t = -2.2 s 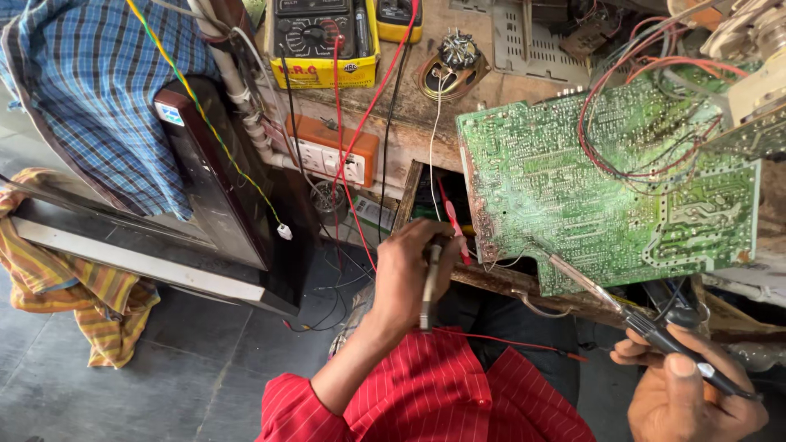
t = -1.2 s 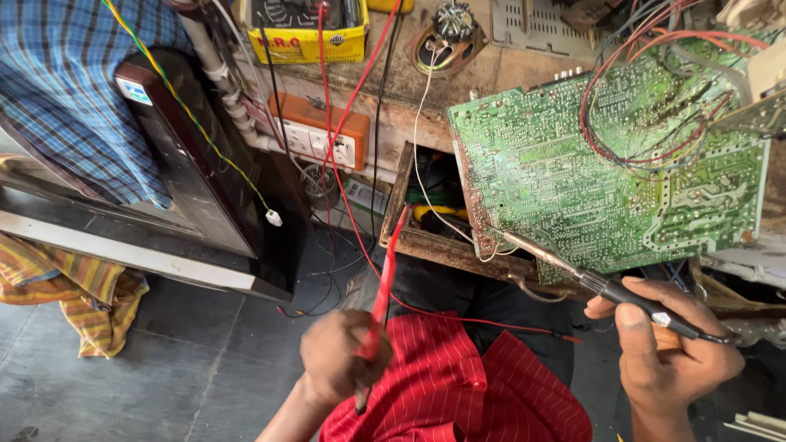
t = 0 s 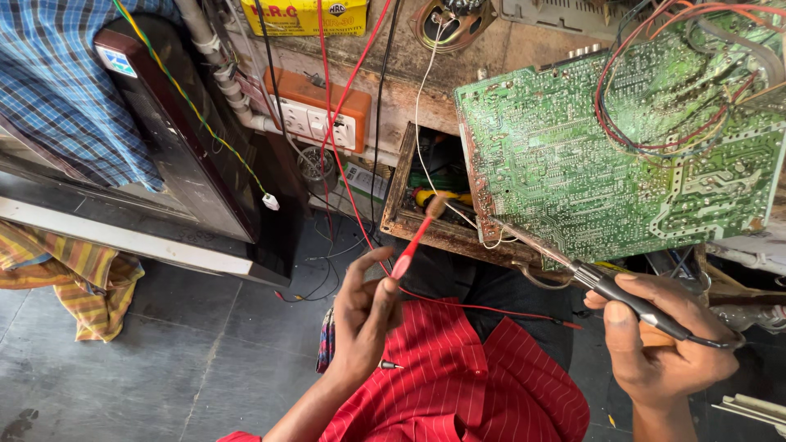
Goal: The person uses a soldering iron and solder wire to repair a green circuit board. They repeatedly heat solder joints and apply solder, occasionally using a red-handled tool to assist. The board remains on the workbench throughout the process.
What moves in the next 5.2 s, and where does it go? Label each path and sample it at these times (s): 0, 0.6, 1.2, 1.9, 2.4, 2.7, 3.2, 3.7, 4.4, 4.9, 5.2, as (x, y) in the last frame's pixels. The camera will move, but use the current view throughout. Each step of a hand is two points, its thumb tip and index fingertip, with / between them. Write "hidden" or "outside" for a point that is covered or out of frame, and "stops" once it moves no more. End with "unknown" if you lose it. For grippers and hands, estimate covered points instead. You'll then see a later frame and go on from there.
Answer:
black-handled soldering iron: (594, 280) (593, 280) (594, 286) (591, 283) (667, 278) outside outside outside outside (729, 289) (651, 289)
red toothbrush: (409, 252) (446, 226) (444, 209) (441, 214) (445, 227) (411, 231) (406, 226) (415, 224) (418, 239) stops
left hand: (390, 282)/(392, 262) (419, 243)/(427, 227) (423, 220)/(422, 207) (424, 218)/(418, 211) (422, 234)/(418, 231) (393, 236)/(388, 231) (387, 231)/(382, 229) (399, 232)/(401, 224) (403, 254)/(404, 260) (408, 254)/(412, 259) (408, 255)/(411, 261)
right hand: (616, 293)/(627, 269) (614, 293)/(624, 272) (614, 298)/(625, 276) (612, 296)/(623, 274) (716, 314)/(713, 299) outside outside outside outside (765, 332)/(763, 315) (685, 319)/(685, 304)

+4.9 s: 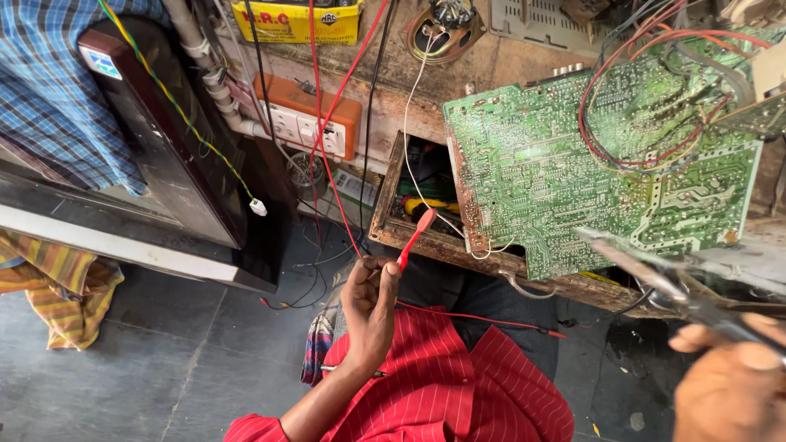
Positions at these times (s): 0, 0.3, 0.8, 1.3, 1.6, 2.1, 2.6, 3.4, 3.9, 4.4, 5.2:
black-handled soldering iron: (694, 307) (622, 305) (584, 313) (578, 306) (577, 306) (577, 301) (578, 301) (592, 310) (556, 310) (551, 321) (552, 316)
red toothbrush: (405, 253) (405, 255) (403, 256) (404, 254) (404, 252) (418, 253) (437, 234) (381, 264) (385, 261) (423, 258) (428, 258)
left hand: (392, 265)/(395, 270) (391, 266)/(395, 272) (390, 266)/(394, 273) (390, 264)/(394, 269) (390, 261)/(393, 267) (402, 260)/(401, 259) (424, 238)/(419, 234) (371, 268)/(371, 284) (442, 273)/(426, 264) (466, 267)/(453, 239) (472, 263)/(465, 242)
right hand: (725, 348)/(724, 332) (653, 334)/(653, 320) (602, 332)/(619, 312) (595, 324)/(609, 305) (595, 324)/(611, 304) (593, 318)/(606, 297) (591, 319)/(606, 297) (610, 341)/(621, 328) (566, 337)/(571, 330) (560, 345)/(559, 339) (561, 339)/(569, 325)

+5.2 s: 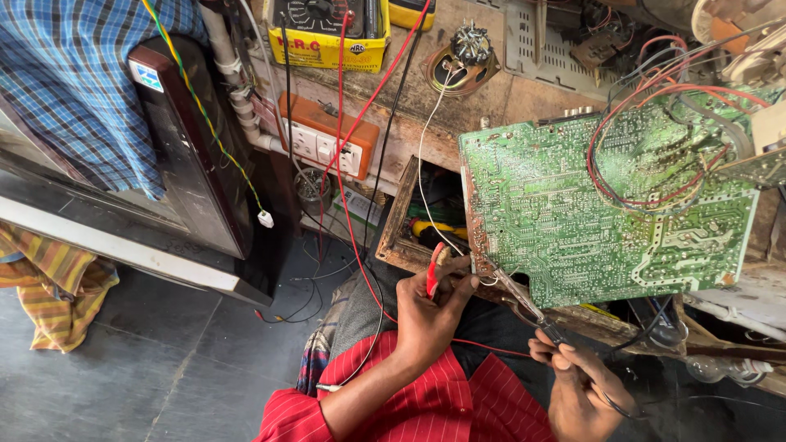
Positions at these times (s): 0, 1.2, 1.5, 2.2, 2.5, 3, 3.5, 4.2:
black-handled soldering iron: (550, 333) (549, 333) (549, 332) (548, 333) (543, 334) (542, 335) (569, 336) (543, 337)
right hand: (558, 355)/(566, 342) (558, 362)/(560, 345) (558, 357)/(560, 343) (555, 356)/(559, 344) (552, 361)/(555, 347) (553, 361)/(556, 347) (581, 373)/(585, 359) (551, 365)/(551, 351)

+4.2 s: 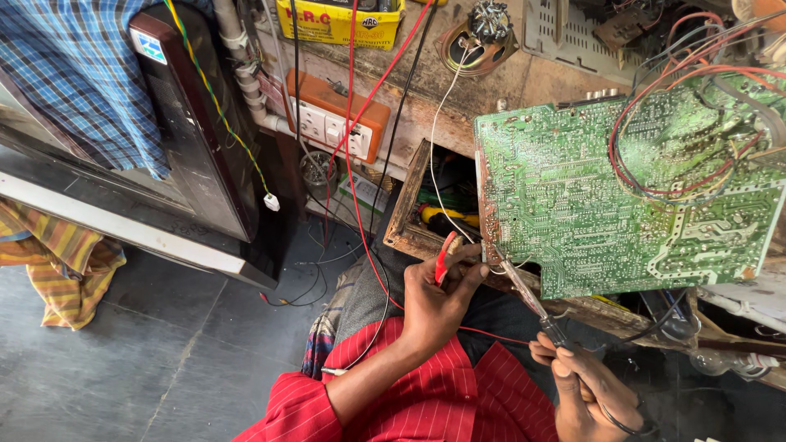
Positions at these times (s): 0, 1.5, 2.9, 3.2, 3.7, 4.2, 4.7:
black-handled soldering iron: (551, 330) (624, 325) (610, 266) (600, 270) (607, 268) (596, 285) (609, 279)
red toothbrush: (443, 258) (446, 239) (461, 306) stops
left hand: (484, 268)/(480, 246) (481, 256)/(483, 240) (471, 301)/(467, 253) stops
right hand: (559, 358)/(559, 344) (678, 365)/(650, 339) (674, 264)/(638, 286) (664, 259)/(624, 281) (680, 265)/(633, 281) (678, 273)/(632, 292) (677, 286)/(634, 294)

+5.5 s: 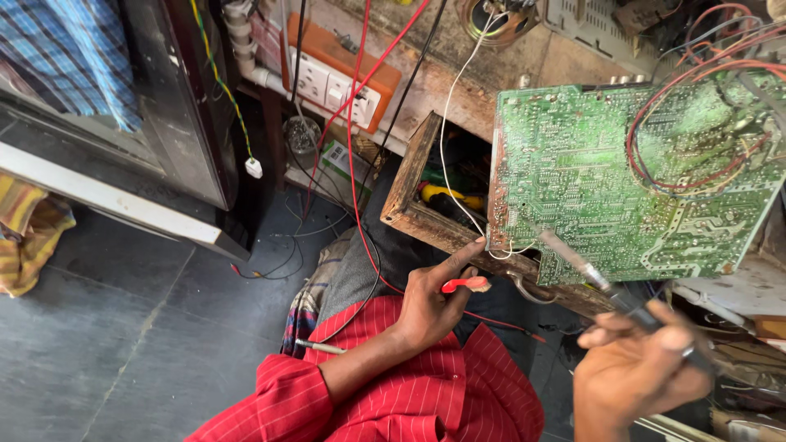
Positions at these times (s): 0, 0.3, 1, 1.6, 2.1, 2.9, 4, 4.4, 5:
black-handled soldering iron: (623, 302) (587, 317) (575, 311) (596, 318) (569, 318) (603, 320) (599, 293) stops
red toothbrush: (459, 285) (459, 282) (458, 282) (459, 282) (457, 282) (458, 281) (449, 212) (455, 211) (458, 211)
left hand: (468, 282)/(480, 237) (469, 280)/(481, 238) (473, 278)/(483, 238) (475, 277)/(484, 238) (475, 276)/(484, 239) (476, 275)/(485, 239) (439, 221)/(441, 228) (449, 219)/(443, 210) (453, 220)/(444, 212)
right hand: (679, 332)/(646, 316) (620, 342)/(608, 320) (604, 333)/(598, 312) (622, 349)/(624, 328) (594, 342)/(594, 318) (633, 357)/(634, 333) (622, 318)/(620, 299) stops

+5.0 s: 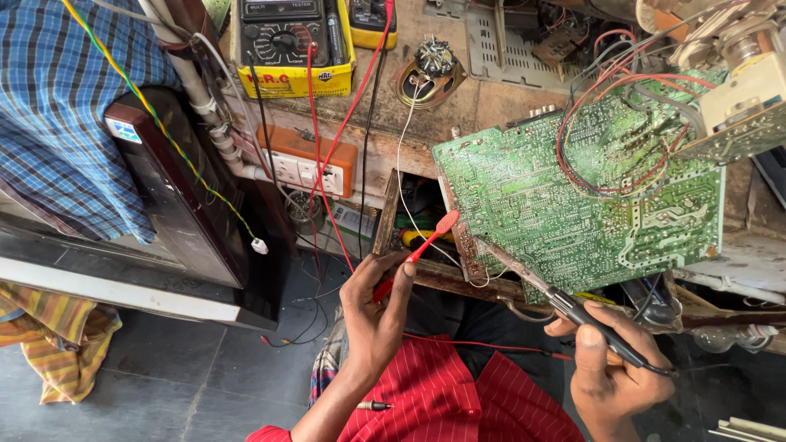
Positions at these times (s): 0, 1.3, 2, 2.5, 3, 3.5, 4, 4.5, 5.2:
black-handled soldering iron: (565, 303) (561, 304) (562, 302) (589, 312) (744, 292) (780, 299) outside (719, 274) (548, 193)
red toothbrush: (416, 253) (429, 238) (438, 236) (445, 251) (431, 259) (389, 220) (423, 227) (434, 227) (436, 243)
left hand: (410, 263)/(406, 255) (424, 246)/(415, 237) (429, 242)/(420, 233) (433, 253)/(426, 250) (404, 264)/(403, 255) (386, 236)/(378, 231) (420, 250)/(414, 238) (426, 253)/(429, 238) (438, 268)/(419, 247)
right hand: (587, 325)/(590, 300) (583, 326)/(588, 301) (582, 326)/(590, 302) (618, 330)/(614, 304) outside/(764, 327) outside outside (783, 255)/(750, 259) (579, 159)/(572, 180)

